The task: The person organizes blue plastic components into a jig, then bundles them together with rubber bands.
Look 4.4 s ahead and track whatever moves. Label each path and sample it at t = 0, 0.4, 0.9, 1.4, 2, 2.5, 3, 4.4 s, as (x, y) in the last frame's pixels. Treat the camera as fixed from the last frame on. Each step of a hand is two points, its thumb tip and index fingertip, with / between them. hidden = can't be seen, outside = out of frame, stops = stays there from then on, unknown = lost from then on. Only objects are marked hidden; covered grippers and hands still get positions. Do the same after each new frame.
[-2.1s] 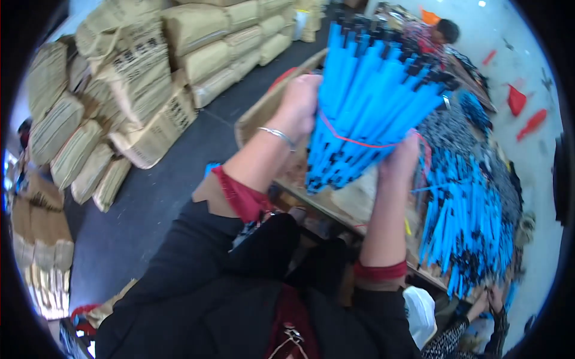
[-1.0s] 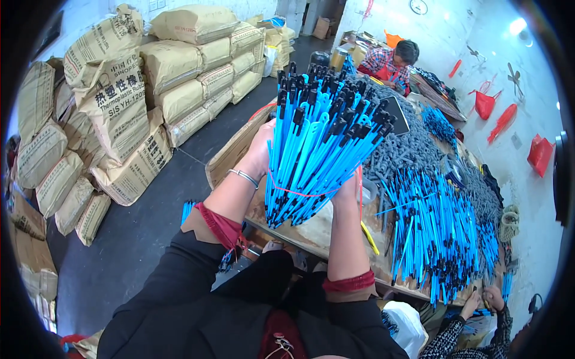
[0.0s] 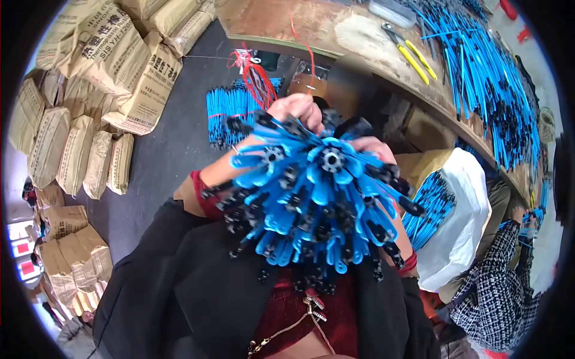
bundle of blue plastic rods with black tips: (314, 197) (302, 168) (295, 144) (314, 164) (313, 157) (337, 167) (345, 174) (366, 131)
red plastic tying string: (312, 76) (364, 135) (359, 109) (372, 116) (355, 102) (284, 152) (369, 98) (349, 135)
left hand: (295, 106)/(308, 120) (298, 91)/(322, 107) (342, 88)/(341, 101) (362, 105)/(359, 118) (355, 101)/(362, 100) (351, 110)/(375, 92) (348, 102)/(366, 91) (367, 45)/(369, 61)
right hand: (368, 152)/(354, 154) (364, 131)/(352, 127) (370, 109)/(363, 124) (334, 74)/(341, 83) (376, 98)/(363, 105) (364, 103)/(354, 105) (392, 110)/(389, 105) (350, 171)/(344, 177)

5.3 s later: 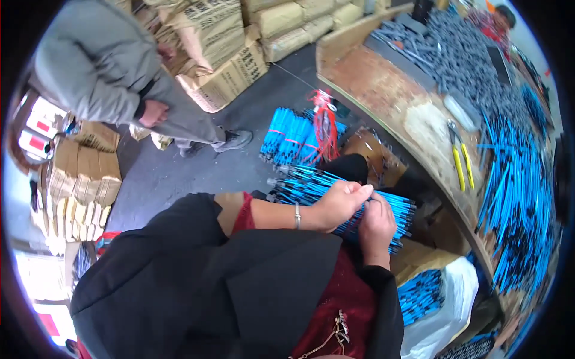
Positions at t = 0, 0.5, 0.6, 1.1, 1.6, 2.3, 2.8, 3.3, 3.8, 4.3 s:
bundle of blue plastic rods with black tips: (341, 205) (349, 205) (346, 206) (356, 219) (348, 219) (348, 219) (360, 212) (357, 195) (367, 213) (371, 210)
red plastic tying string: (364, 203) (350, 205) (349, 207) (361, 217) (353, 222) (352, 215) (361, 187) (368, 207) stops
left hand: (367, 187)/(359, 203) (372, 156)/(367, 175) (378, 158)/(373, 174) (377, 183)/(367, 197) (366, 190)/(354, 205) (368, 169)/(360, 186) (369, 179)/(357, 191) (372, 210)/(352, 207) (362, 225)/(362, 219) (362, 211)/(350, 209)
right hand: (364, 206)/(369, 205) (346, 232)/(342, 241) (364, 215)/(356, 224) (405, 190)/(396, 196) (399, 219)/(397, 221) (370, 216)/(360, 231) (385, 174)/(376, 179) (419, 186)/(409, 199) (359, 198)/(360, 187) (352, 229)/(356, 226)

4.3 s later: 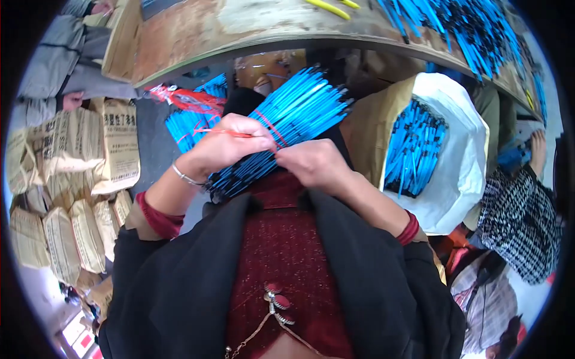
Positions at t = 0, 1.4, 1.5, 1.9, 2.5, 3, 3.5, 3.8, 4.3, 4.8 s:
bundle of blue plastic rods with black tips: (277, 131) (263, 143) (264, 141) (270, 138) (267, 132) (269, 131) (272, 130) (281, 127) (289, 127) (274, 135)
red plastic tying string: (272, 133) (276, 136) (271, 131) (280, 128) (258, 120) (319, 129) (285, 150) (285, 148) (284, 134) (283, 140)
left hand: (269, 142)/(257, 152) (269, 127)/(256, 129) (264, 130)/(252, 129) (264, 100)/(258, 124) (329, 151)/(316, 141) (290, 135)/(289, 128) (267, 153)/(263, 147) (276, 162)/(270, 157) (273, 124)/(266, 131) (281, 143)/(284, 133)
right hand: (279, 164)/(281, 157) (287, 136)/(285, 140) (288, 124)/(288, 136) (315, 112)/(321, 127) (285, 129)/(290, 132) (296, 130)/(298, 135) (313, 131)/(309, 140) (314, 130)/(308, 139) (296, 137)/(294, 145) (263, 146)/(259, 140)

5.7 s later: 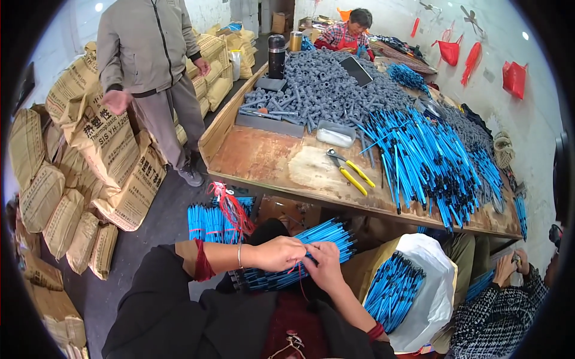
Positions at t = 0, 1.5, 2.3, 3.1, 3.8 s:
bundle of blue plastic rods with black tips: (295, 257) (294, 259) (266, 112) (179, 256) (218, 225)
red plastic tying string: (299, 267) (303, 260) (275, 127) (179, 256) (213, 229)
left hand: (297, 259)/(296, 258) (305, 250)/(311, 247) (257, 124)/(250, 78) (170, 248)/(173, 253) (237, 233)/(226, 219)
right hand: (306, 257)/(307, 248) (298, 285)/(298, 282) (286, 125)/(288, 117) (266, 175)/(262, 160) (262, 189)/(270, 165)

